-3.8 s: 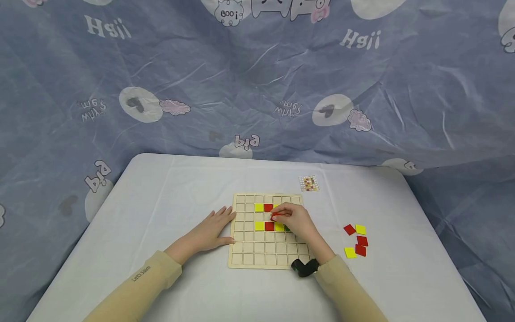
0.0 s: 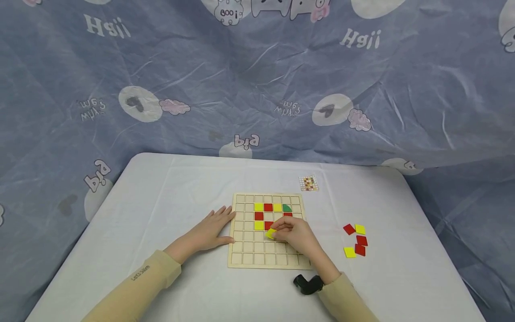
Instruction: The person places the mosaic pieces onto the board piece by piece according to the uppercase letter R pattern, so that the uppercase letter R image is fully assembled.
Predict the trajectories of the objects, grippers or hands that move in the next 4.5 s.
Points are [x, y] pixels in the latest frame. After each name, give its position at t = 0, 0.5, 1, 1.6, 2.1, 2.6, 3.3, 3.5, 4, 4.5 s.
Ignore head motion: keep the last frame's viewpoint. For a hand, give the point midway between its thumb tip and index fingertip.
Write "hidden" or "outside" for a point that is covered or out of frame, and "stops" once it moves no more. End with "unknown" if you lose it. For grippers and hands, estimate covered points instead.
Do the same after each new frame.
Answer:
yellow square tile: [271, 233] [259, 234] [259, 235] [258, 247] stops
red square tile: [349, 229] [349, 229] [349, 229] [349, 229] [349, 229] [349, 229] [349, 227] [349, 228] [345, 226] [294, 229]
right hand: [277, 233] [266, 233] [265, 235] [265, 245] [265, 247] [306, 221] [355, 228] [355, 230] [350, 229] [302, 229]

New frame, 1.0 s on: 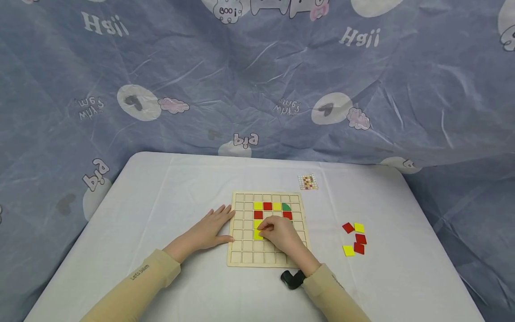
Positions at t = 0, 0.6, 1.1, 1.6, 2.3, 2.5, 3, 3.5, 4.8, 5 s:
yellow square tile: [258, 234] [258, 246] stops
red square tile: [348, 227] [348, 227] [348, 227] [348, 227] [348, 226] [348, 227] [344, 225] [293, 228] [258, 234] [258, 234]
right hand: [265, 233] [265, 244] [265, 245] [306, 220] [354, 227] [354, 229] [349, 227] [301, 228] [265, 234] [269, 230]

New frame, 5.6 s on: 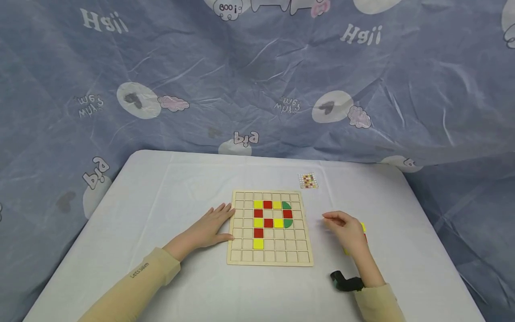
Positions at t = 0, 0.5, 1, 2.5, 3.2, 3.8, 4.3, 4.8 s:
red square tile: [360, 237] [360, 236] [360, 235] [269, 245] [259, 256] stops
right hand: [330, 219] [367, 233] [368, 237] [276, 245] [264, 254] [263, 255] [285, 238] [350, 213]

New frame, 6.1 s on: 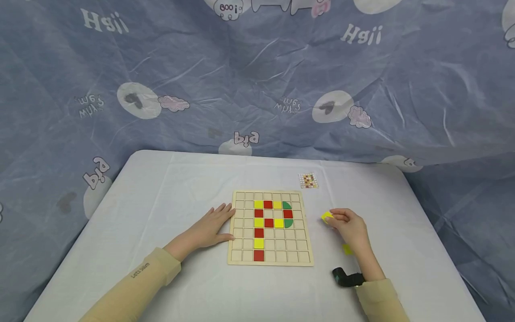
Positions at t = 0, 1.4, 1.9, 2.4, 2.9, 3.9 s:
yellow square tile: [327, 216] [269, 233] stops
red square tile: [359, 247] [359, 247] [359, 247] [359, 247] [359, 245] [327, 235]
right hand: [335, 217] [277, 233] [314, 220] [362, 233] [364, 245] [333, 234]

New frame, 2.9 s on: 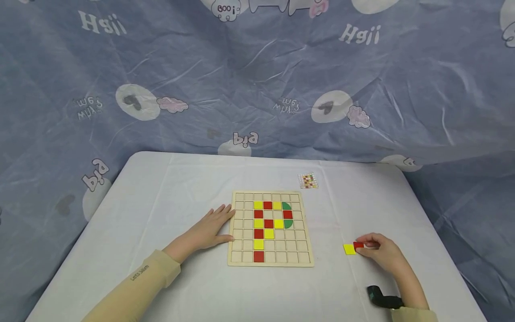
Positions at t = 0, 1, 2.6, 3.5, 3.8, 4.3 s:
red square tile: [359, 245] [326, 235] [280, 245] stops
right hand: [364, 245] [332, 235] [307, 229] [353, 249] [352, 250] unknown

